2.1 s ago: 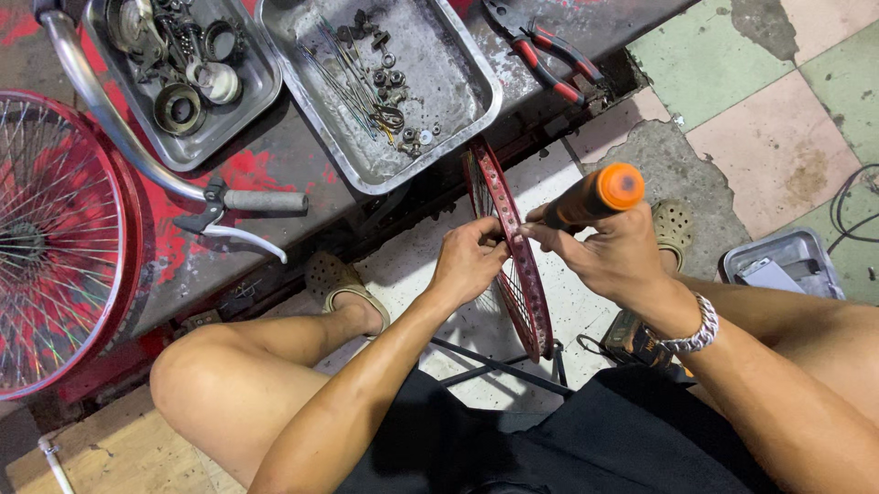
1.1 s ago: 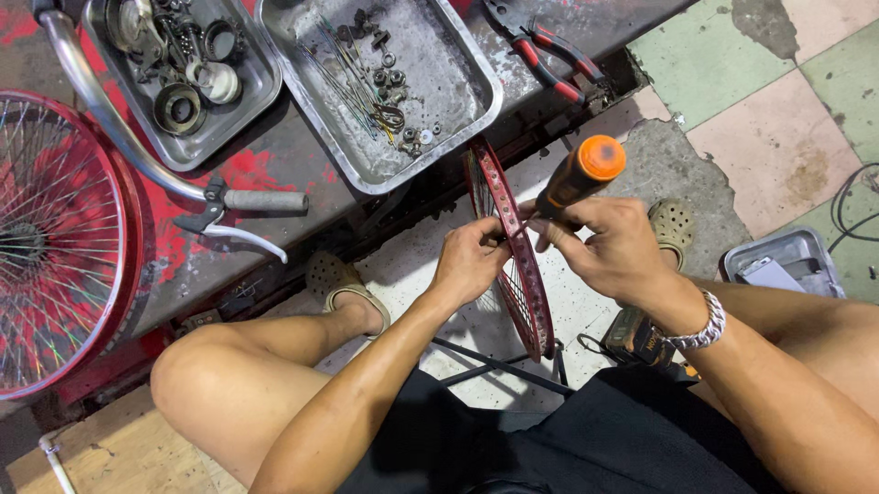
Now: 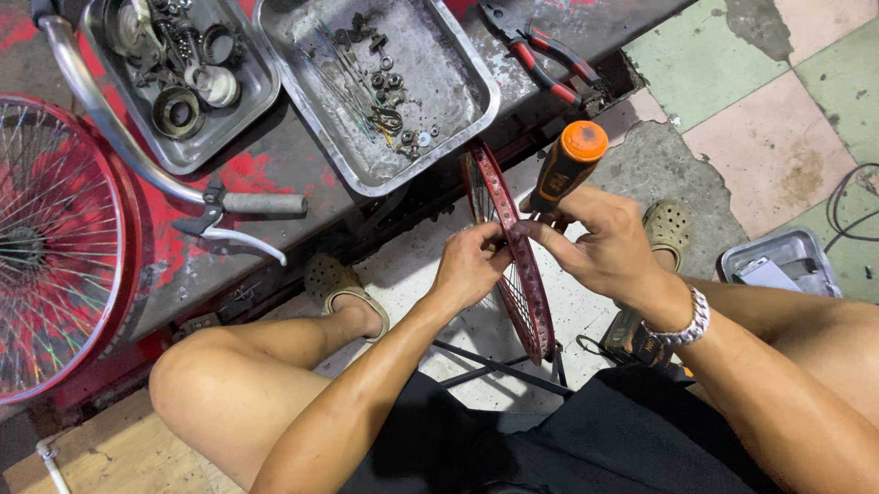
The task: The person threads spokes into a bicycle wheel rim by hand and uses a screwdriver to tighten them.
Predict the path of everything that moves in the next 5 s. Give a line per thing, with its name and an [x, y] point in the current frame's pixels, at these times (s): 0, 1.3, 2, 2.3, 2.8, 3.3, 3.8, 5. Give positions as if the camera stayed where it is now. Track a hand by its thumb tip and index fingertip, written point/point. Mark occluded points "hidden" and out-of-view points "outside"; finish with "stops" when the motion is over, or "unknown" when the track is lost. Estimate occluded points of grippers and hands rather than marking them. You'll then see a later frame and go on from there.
red spoked bicycle wheel: [510, 254] [509, 252] [512, 252] [513, 252] [511, 253] [515, 247] [515, 229] [523, 231]
orange and black screwdriver: [560, 173] [575, 189] [573, 207] [573, 209] [570, 197] [581, 218] [564, 215] [583, 215]
left hand: [519, 251]/[516, 240] [515, 247]/[513, 237] [521, 244]/[517, 235] [513, 243]/[512, 234] [520, 246]/[505, 211] [521, 245]/[526, 237] [535, 245]/[512, 213] [535, 253]/[530, 224]
right hand: [529, 228]/[538, 211] [537, 232]/[532, 214] [532, 240]/[532, 226] [534, 240]/[533, 228] [533, 232]/[539, 226] [556, 257]/[581, 150] [631, 275]/[576, 196] [589, 225]/[643, 183]

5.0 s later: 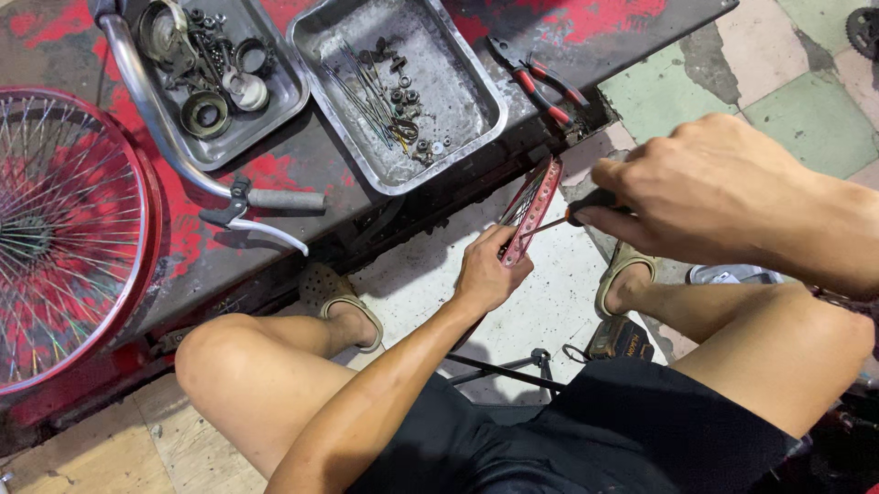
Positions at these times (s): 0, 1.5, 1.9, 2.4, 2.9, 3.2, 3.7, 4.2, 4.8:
orange and black screwdriver: [582, 211] [560, 217] [566, 210] [572, 196] [559, 213] [557, 216] [610, 246] [620, 328] [610, 347]
left hand: [526, 259]/[521, 234] [521, 254]/[516, 235] [523, 255]/[518, 233] [526, 261]/[522, 237] [520, 258]/[517, 236] [522, 260]/[520, 238] [534, 270]/[530, 244] [541, 292]/[545, 267] [535, 303]/[540, 275]
right hand: [590, 218]/[630, 187] [569, 236]/[597, 195] [592, 218]/[572, 187] [636, 188]/[557, 174] [581, 216]/[582, 197] [582, 211]/[561, 180] [605, 279]/[656, 266] [644, 368]/[656, 319] [619, 376]/[628, 351]

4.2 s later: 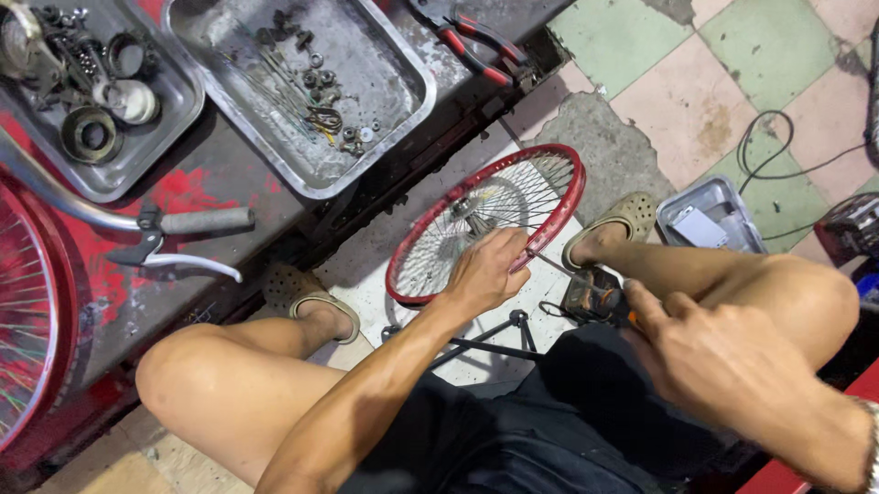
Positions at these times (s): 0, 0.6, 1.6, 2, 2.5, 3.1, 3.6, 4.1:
red spoked bicycle wheel: [483, 224] [478, 221] [473, 225] [472, 224] [471, 233] [470, 223] [509, 220] [507, 241]
orange and black screwdriver: [607, 299] [601, 316] [599, 323] [596, 321] [589, 318] [590, 313] [641, 298] [545, 213]
left hand: [522, 266]/[522, 239] [517, 276]/[519, 246] [507, 274]/[513, 254] [507, 272]/[513, 247] [505, 284]/[511, 263] [502, 270]/[508, 247] [503, 258]/[497, 232] [498, 233]/[504, 218]
right hand: [635, 339]/[643, 283] [611, 349]/[618, 318] [602, 350]/[612, 310] [592, 336]/[604, 328] [612, 352]/[608, 311] [588, 335]/[606, 321] [626, 321]/[643, 295] [522, 237]/[520, 229]

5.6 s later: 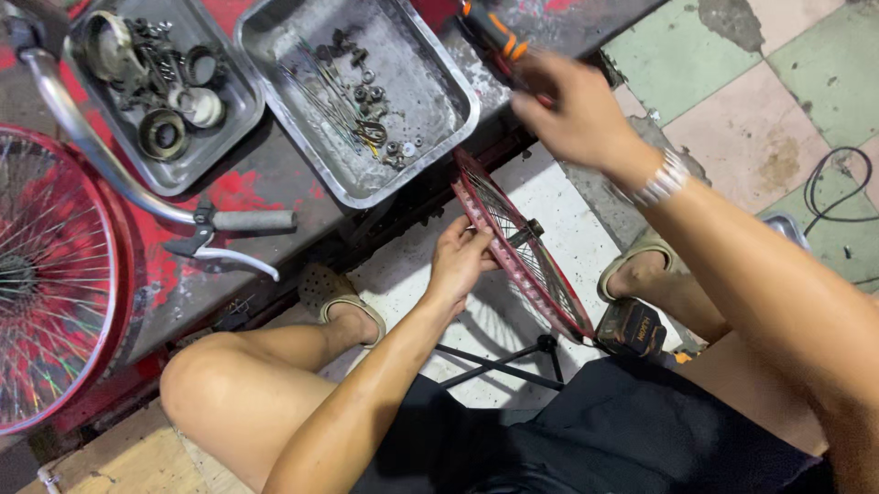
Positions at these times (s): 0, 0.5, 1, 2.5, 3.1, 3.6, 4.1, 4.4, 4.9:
red spoked bicycle wheel: [521, 247] [499, 242] [511, 244] [522, 241] stops
thin metal spoke: hidden hidden hidden hidden hidden [348, 136] [349, 169] [330, 153] [319, 130]
left hand: [488, 230]/[489, 218] [455, 240]/[455, 229] [473, 237]/[474, 228] [317, 106]/[316, 98] [339, 104]/[326, 115] [332, 132]/[328, 118] [347, 161]/[342, 146] [324, 143]/[312, 129] [330, 104]/[323, 89]
right hand: [521, 102]/[524, 74] [595, 225]/[595, 199] [557, 266]/[548, 230] [560, 241]/[559, 216] [561, 241]/[559, 213] [563, 239]/[562, 214] [560, 239]/[562, 212] stops

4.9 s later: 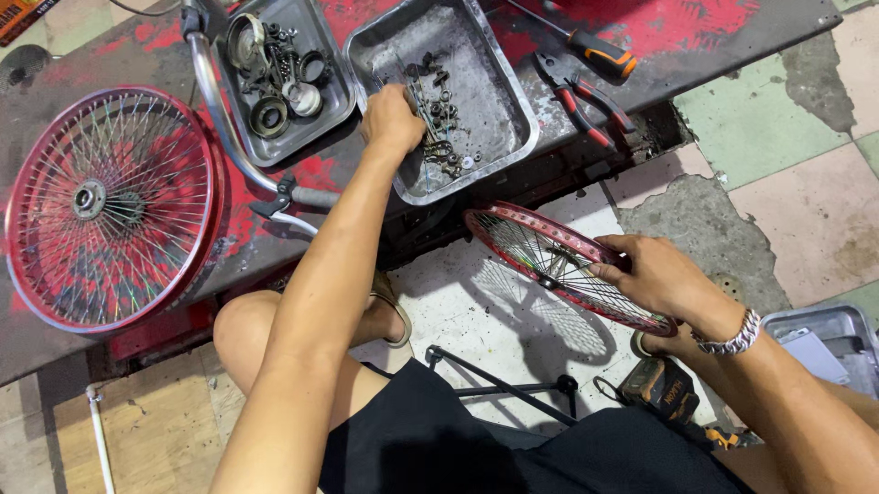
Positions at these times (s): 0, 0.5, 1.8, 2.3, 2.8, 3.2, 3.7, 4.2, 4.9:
thin metal spoke: [398, 136] [392, 107] [511, 319] [509, 319] [519, 309] [522, 309] [537, 289] [548, 288] [551, 290]
left hand: [412, 120]/[408, 108] [392, 118]/[403, 121] [514, 303]/[528, 302] [519, 312]/[528, 297] [522, 313]/[529, 297] [532, 297]/[536, 285] [541, 294]/[545, 285] [547, 293]/[546, 287] [550, 297]/[551, 290]
right hand: [591, 269]/[598, 249] [596, 267]/[604, 244] [604, 264]/[609, 245] [602, 265]/[609, 244] [602, 265]/[610, 244] [599, 257]/[606, 265] [591, 257]/[585, 255] [592, 246]/[583, 245] [613, 268]/[605, 255]

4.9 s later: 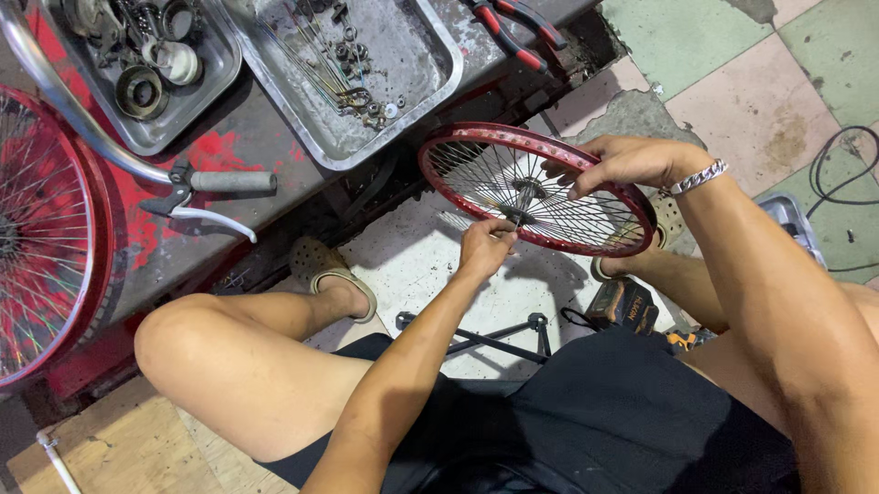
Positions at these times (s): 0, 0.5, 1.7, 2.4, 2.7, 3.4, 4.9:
red spoked bicycle wheel: [536, 189] [540, 191] [529, 206] [529, 200] [530, 200] [528, 200] [547, 209]
thin metal spoke: [514, 229] [511, 229] [505, 225] [507, 221] [509, 221] [508, 222] [545, 156]
left hand: [514, 236]/[514, 228] [512, 234]/[512, 225] [505, 246]/[506, 236] [505, 241]/[506, 235] [507, 245]/[506, 239] [508, 245]/[507, 238] [528, 183]/[540, 152]
right hand: [575, 195]/[564, 182] [582, 209]/[557, 186] [545, 171]/[532, 195] [558, 201]/[536, 182] [562, 200]/[538, 181] [557, 174]/[535, 180] [568, 137]/[559, 139]

